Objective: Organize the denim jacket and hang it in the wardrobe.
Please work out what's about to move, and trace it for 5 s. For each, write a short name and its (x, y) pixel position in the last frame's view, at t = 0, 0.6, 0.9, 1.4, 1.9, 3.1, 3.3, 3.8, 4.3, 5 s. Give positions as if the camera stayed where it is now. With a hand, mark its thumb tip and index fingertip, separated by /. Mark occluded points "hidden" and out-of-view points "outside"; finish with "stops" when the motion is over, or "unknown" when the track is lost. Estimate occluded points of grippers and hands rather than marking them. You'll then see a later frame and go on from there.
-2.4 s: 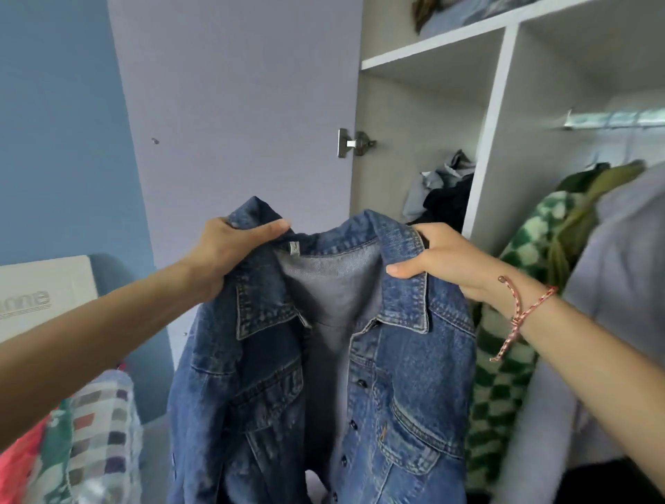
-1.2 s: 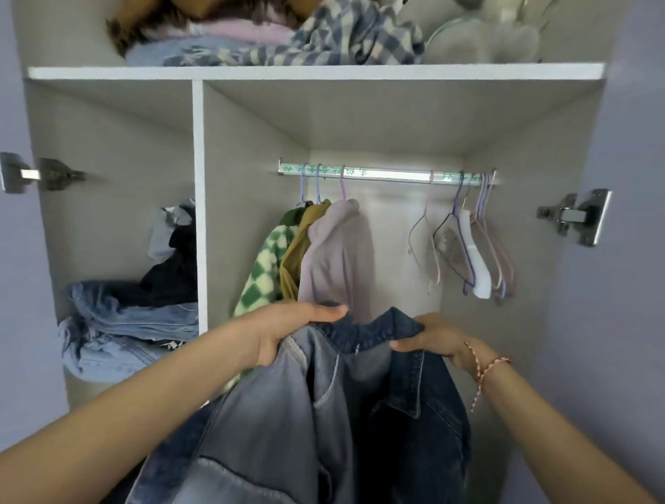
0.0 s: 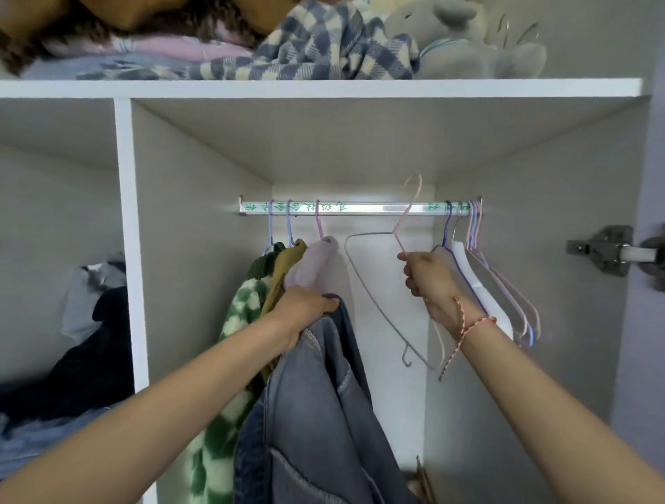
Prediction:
blue denim jacket: (317, 421) (293, 501) outside outside outside outside outside outside outside outside
pink wire hanger: (398, 286) (435, 451) outside outside outside outside outside outside outside outside
left hand: (340, 299)/(327, 302) (326, 321)/(303, 345) (333, 337)/(308, 358) (330, 369)/(306, 391) (376, 417)/(352, 427) outside (259, 490)/(254, 484) (252, 468)/(231, 501) (240, 489)/(197, 490) outside
right hand: (410, 263)/(397, 263) (432, 349)/(402, 347) (427, 428)/(419, 398) (432, 460)/(403, 459) (390, 488)/(409, 437) outside outside outside outside (440, 479)/(445, 477)

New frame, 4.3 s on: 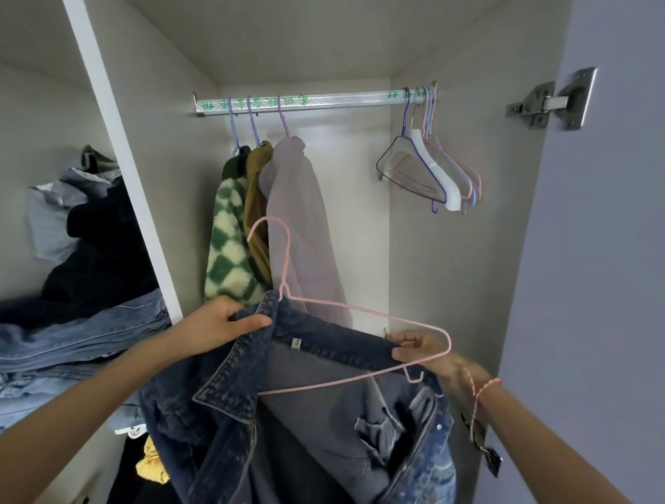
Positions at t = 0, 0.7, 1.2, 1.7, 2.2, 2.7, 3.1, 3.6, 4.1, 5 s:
blue denim jacket: (306, 416) (352, 399) (355, 377) (356, 379) (353, 389) (369, 408) (383, 426) (395, 434) (406, 441) (406, 305)
pink wire hanger: (296, 338) (322, 345) (354, 312) (374, 312) (387, 314) (391, 349) (402, 370) (403, 372) (409, 371) (404, 215)
left hand: (270, 315)/(231, 331) (295, 347)/(270, 341) (318, 272)/(281, 300) (315, 280)/(290, 306) (303, 300)/(297, 309) (351, 329)/(330, 325) (366, 336)/(374, 347) (344, 355)/(322, 378) (362, 321)/(348, 331) (341, 210)/(347, 226)
right hand: (384, 360)/(391, 356) (409, 305)/(413, 303) (398, 304)/(406, 288) (386, 291)/(385, 300) (398, 290)/(390, 296) (390, 330)/(403, 334) (408, 310)/(403, 337) (411, 323)/(428, 342) (416, 340)/(399, 350) (400, 193)/(393, 194)

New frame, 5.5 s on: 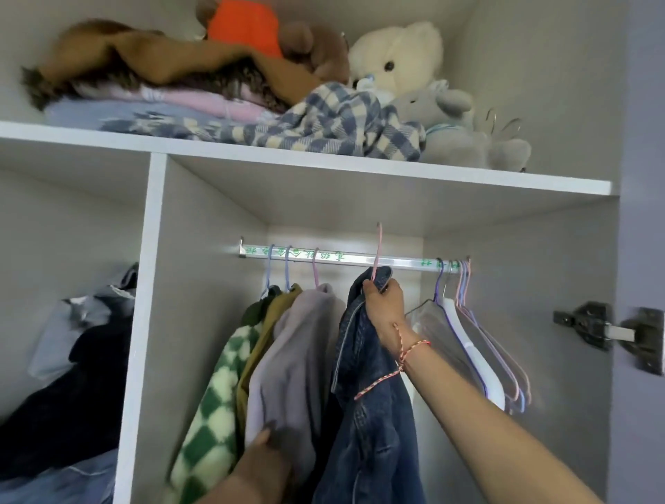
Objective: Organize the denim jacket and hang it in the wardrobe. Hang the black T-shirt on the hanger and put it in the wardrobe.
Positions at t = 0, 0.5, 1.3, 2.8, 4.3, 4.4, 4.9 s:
blue denim jacket: (369, 405) (358, 391) (359, 400) outside hidden hidden hidden
pink wire hanger: (374, 275) (349, 273) (343, 282) hidden hidden hidden hidden
right hand: (365, 281)/(366, 284) (346, 282)/(350, 285) (342, 292)/(343, 293) outside unknown

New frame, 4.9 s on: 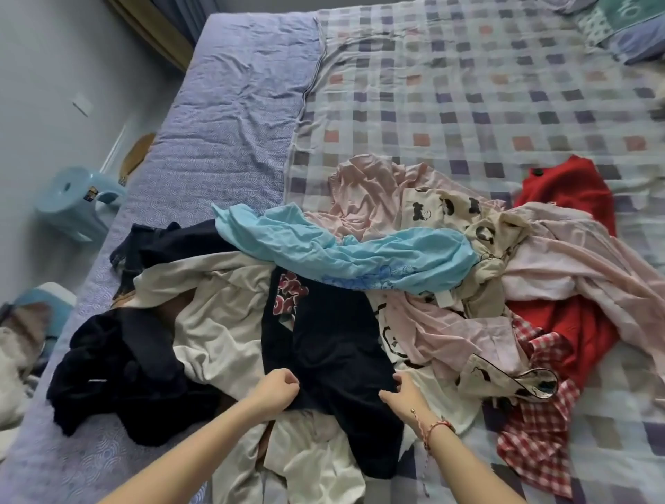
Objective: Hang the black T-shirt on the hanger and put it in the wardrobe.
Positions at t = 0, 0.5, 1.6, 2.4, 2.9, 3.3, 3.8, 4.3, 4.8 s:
black printed T-shirt: (335, 358) (332, 355) (343, 440) outside outside outside outside outside outside
left hand: (292, 384)/(300, 389) (312, 403)/(297, 381) (314, 450)/(343, 467) outside/(406, 452) outside outside (248, 489)/(239, 485) outside/(193, 498) outside
right hand: (378, 395)/(389, 377) (366, 387)/(385, 388) (400, 445)/(365, 467) outside (533, 466)/outside outside (479, 473)/(439, 441) (437, 433)/(435, 430) outside

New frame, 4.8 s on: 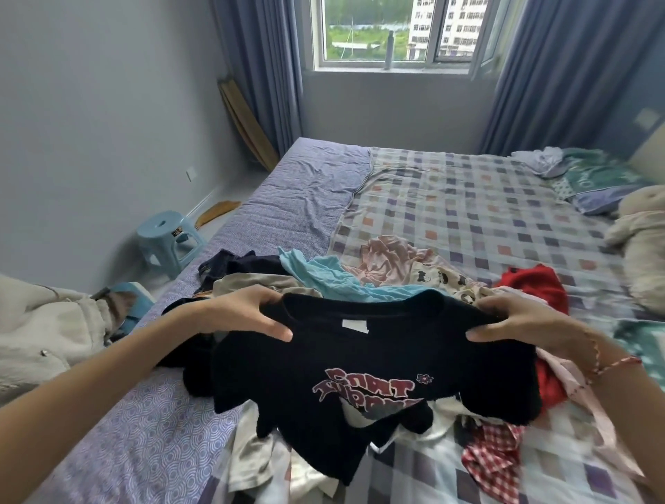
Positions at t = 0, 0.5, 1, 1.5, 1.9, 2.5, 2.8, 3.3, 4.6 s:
black printed T-shirt: (369, 385) (389, 443) (367, 383) (364, 369) (382, 384) (495, 428) (551, 496) hidden hidden
left hand: (300, 341)/(302, 327) (202, 358)/(233, 341) (294, 283)/(304, 279) (298, 277)/(310, 278) (354, 269)/(343, 279) (473, 252)/(480, 263) (566, 308)/(573, 321) unknown
right hand: (464, 343)/(466, 336) (596, 398)/(535, 366) (449, 322)/(455, 315) (436, 308)/(435, 302) (475, 306)/(471, 303) outside/(660, 368) outside unknown

